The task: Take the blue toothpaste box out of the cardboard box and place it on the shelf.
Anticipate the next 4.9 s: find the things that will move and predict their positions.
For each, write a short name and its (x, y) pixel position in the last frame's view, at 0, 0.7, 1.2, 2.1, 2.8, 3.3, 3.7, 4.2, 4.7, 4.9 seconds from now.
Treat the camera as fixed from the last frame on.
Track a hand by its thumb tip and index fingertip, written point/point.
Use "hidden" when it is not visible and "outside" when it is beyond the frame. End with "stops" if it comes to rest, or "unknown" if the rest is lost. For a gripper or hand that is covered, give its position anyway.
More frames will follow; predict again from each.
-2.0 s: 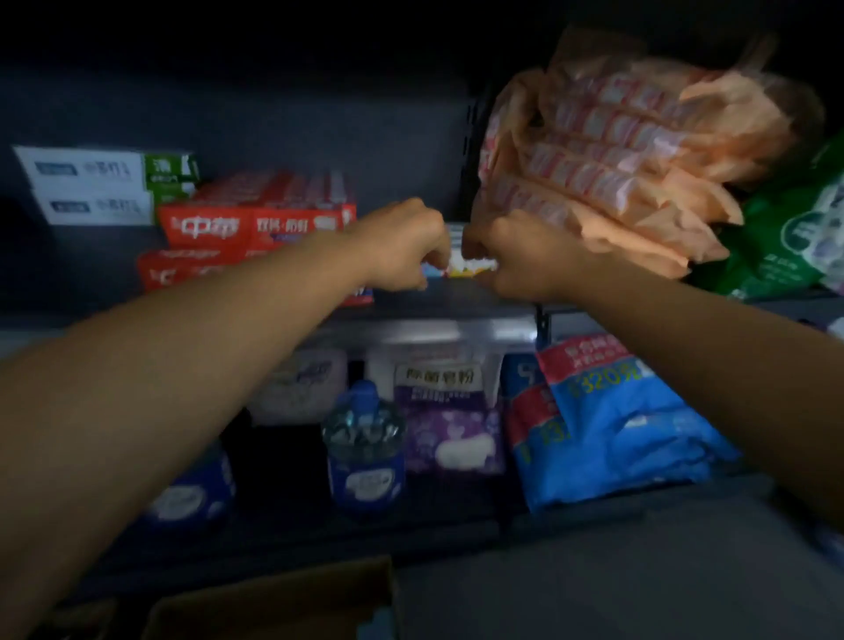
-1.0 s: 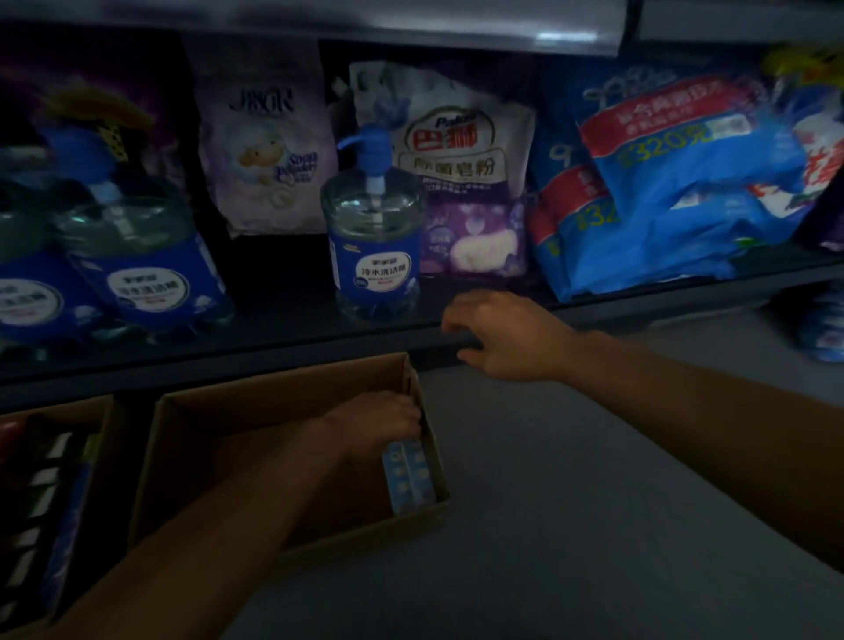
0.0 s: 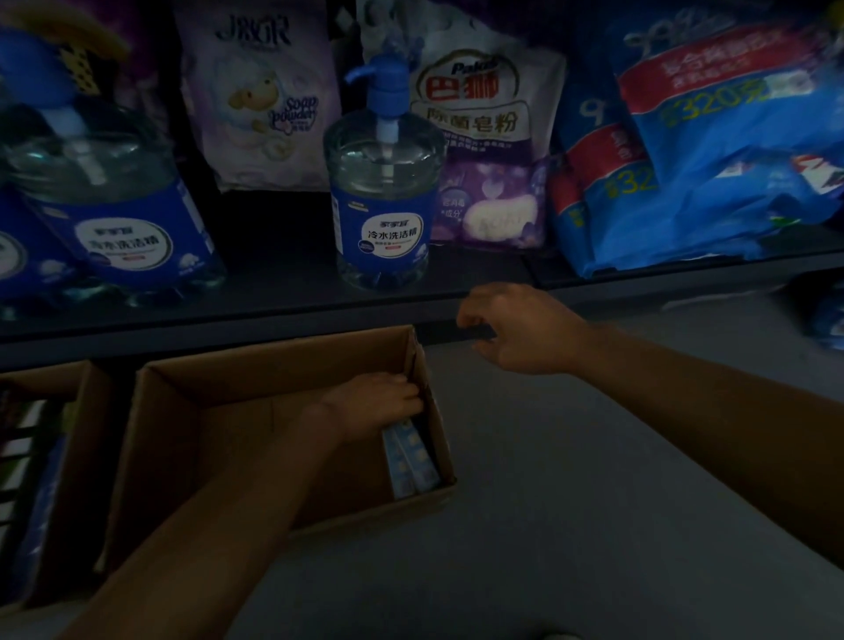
light blue toothpaste box: (417, 453) (417, 365) outside outside outside outside stops
left hand: (392, 417)/(418, 405) (385, 340)/(402, 324) outside outside outside (396, 89)/(430, 63) (323, 349)/(332, 346) (272, 407)/(294, 405) (264, 407)/(294, 401) (274, 404)/(299, 402)
right hand: (475, 344)/(463, 327) (481, 265)/(468, 239) outside outside outside (534, 55)/(513, 1) (390, 350)/(371, 326) (383, 409)/(367, 405) (387, 414)/(376, 417) (379, 407)/(375, 400)

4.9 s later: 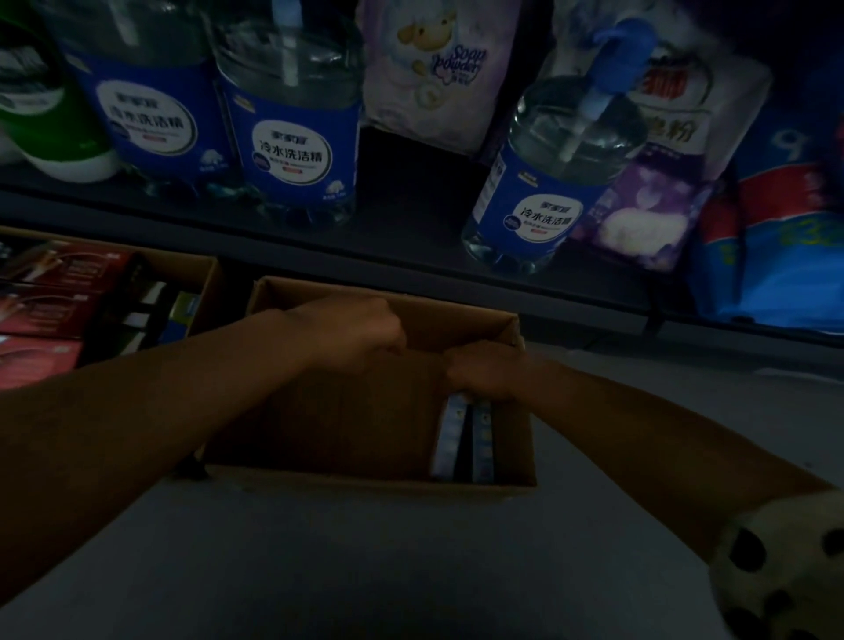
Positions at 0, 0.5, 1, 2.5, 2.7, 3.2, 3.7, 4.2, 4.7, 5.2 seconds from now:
light blue toothpaste box: (451, 435) (481, 367) (778, 100) outside outside outside outside outside outside outside
left hand: (381, 353)/(400, 358) (413, 321)/(441, 307) (776, 60)/(638, 129) outside outside outside outside outside outside (800, 89)/(788, 18)
right hand: (458, 385)/(452, 376) (525, 323)/(495, 318) outside/(812, 37) outside unknown

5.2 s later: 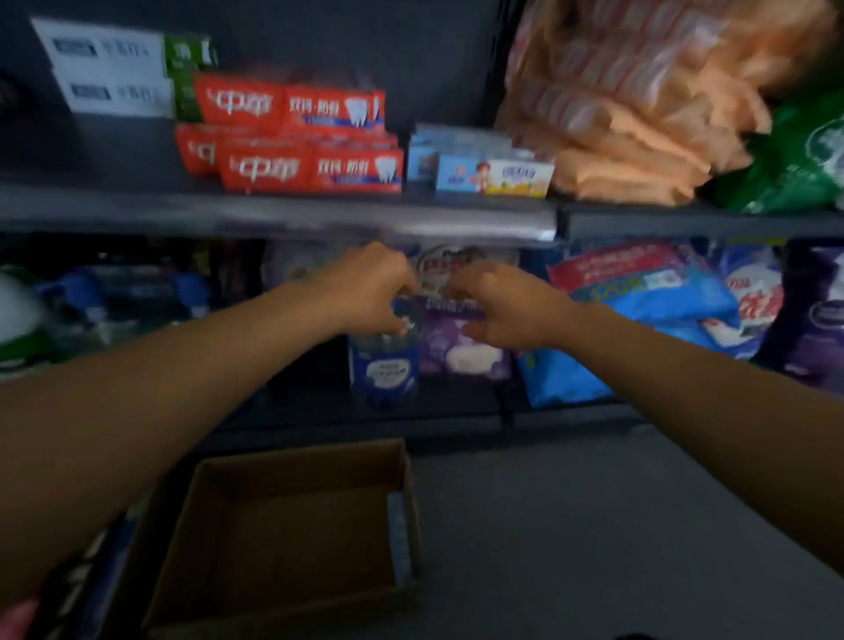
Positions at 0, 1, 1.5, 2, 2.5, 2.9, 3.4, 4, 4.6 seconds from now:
light blue toothpaste box: (398, 537) (394, 557) (395, 561) (393, 565) (377, 515) (387, 357) (502, 113) (486, 164) (481, 169)
left hand: (406, 330)/(391, 307) (381, 519)/(401, 507) (398, 510)/(410, 497) (386, 520)/(398, 502) (359, 482)/(368, 470) (344, 344)/(352, 331) (435, 147)/(433, 120) (449, 187)/(443, 165) (441, 185)/(442, 159)
right hand: (467, 326)/(453, 297) (415, 467)/(400, 453) (414, 473)/(399, 456) (412, 481)/(394, 461) (415, 456)/(400, 434) (436, 309)/(423, 275) (540, 121)/(535, 92) (522, 181)/(514, 155) (515, 177)/(504, 160)

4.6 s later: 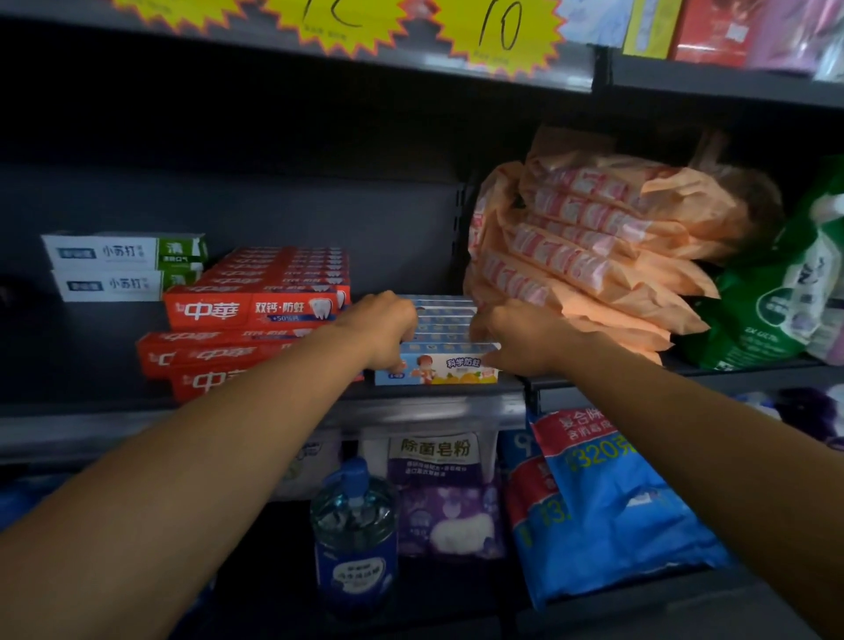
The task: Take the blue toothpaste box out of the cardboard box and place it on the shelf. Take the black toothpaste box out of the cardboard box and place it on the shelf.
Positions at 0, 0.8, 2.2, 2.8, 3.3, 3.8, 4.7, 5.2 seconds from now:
light blue toothpaste box: (437, 366) hidden (416, 370) stops
left hand: (403, 370)/(404, 341) outside outside outside outside outside outside outside
right hand: (477, 359)/(466, 339) (139, 395)/(125, 360) outside outside outside outside outside outside

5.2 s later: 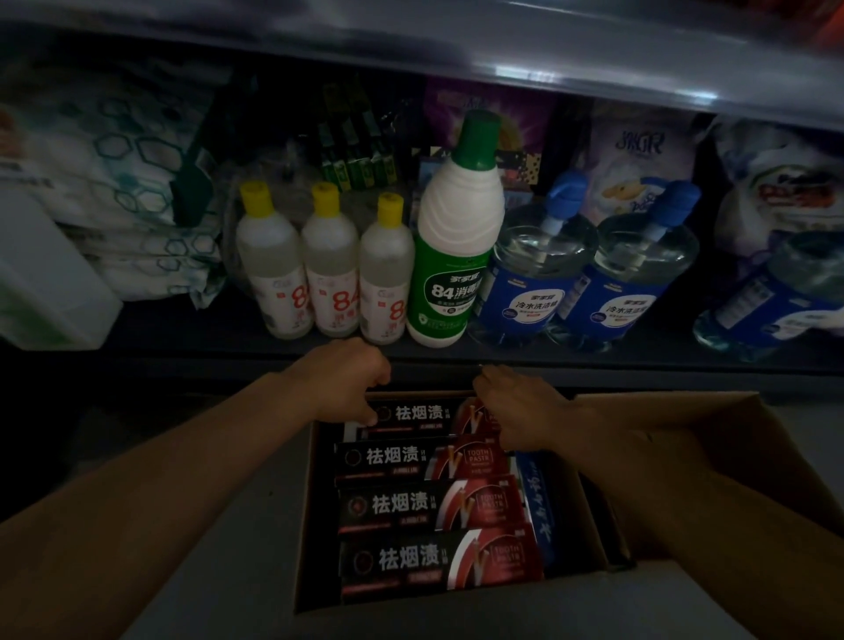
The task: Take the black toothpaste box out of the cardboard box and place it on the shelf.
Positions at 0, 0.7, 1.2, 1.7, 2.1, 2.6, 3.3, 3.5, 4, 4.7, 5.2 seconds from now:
black and red toothpaste box: (429, 416) (452, 408) (550, 336) outside outside outside outside outside outside outside outside
left hand: (377, 420)/(384, 383) (404, 414)/(406, 380) (477, 350)/(477, 262) outside outside outside outside outside outside outside (448, 160)/(448, 117)
right hand: (492, 432)/(473, 384) (505, 424)/(498, 379) (646, 365)/(649, 292) outside unknown

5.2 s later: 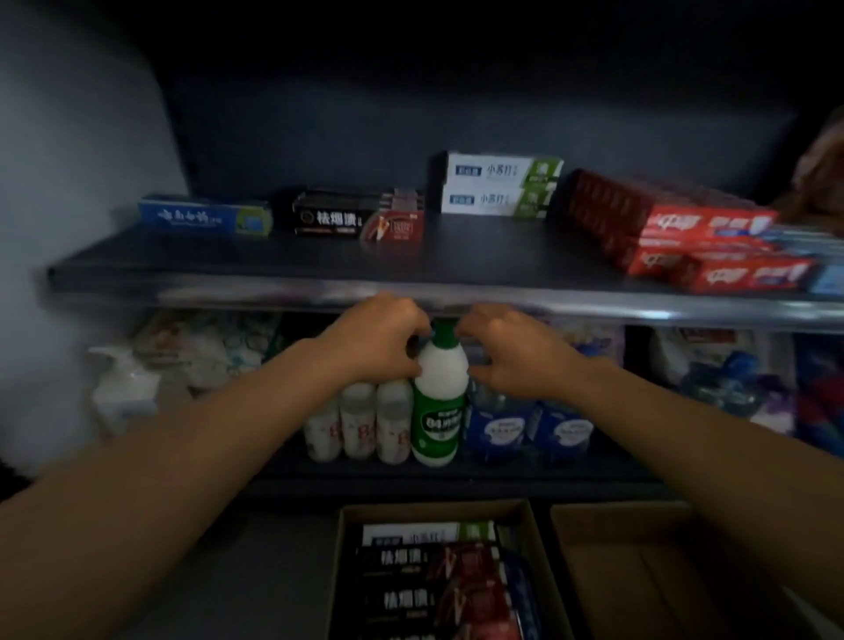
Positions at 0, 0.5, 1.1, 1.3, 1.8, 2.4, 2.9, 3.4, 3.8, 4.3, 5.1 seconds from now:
black and red toothpaste box: (427, 559) (427, 559) (421, 565) (421, 558) (419, 555) (439, 442) (424, 307) (368, 243) (352, 243) (353, 234) (362, 233)
left hand: (416, 371)/(418, 349) (415, 546)/(418, 527) (404, 557)/(414, 540) (403, 556)/(407, 534) (396, 543)/(400, 524) (409, 454)/(406, 430) (369, 324)/(379, 301) (317, 245)/(323, 212) (308, 247)/(313, 215) (302, 235)/(308, 209) (374, 280)/(383, 254)
right hand: (467, 364)/(455, 328) (475, 546)/(459, 511) (468, 578)/(449, 539) (469, 564)/(456, 533) (469, 569)/(451, 537) (490, 453)/(482, 423) (505, 331)/(492, 293) (437, 260)/(430, 223) (414, 248)/(403, 226) (407, 239)/(398, 216) (427, 274)/(419, 233)

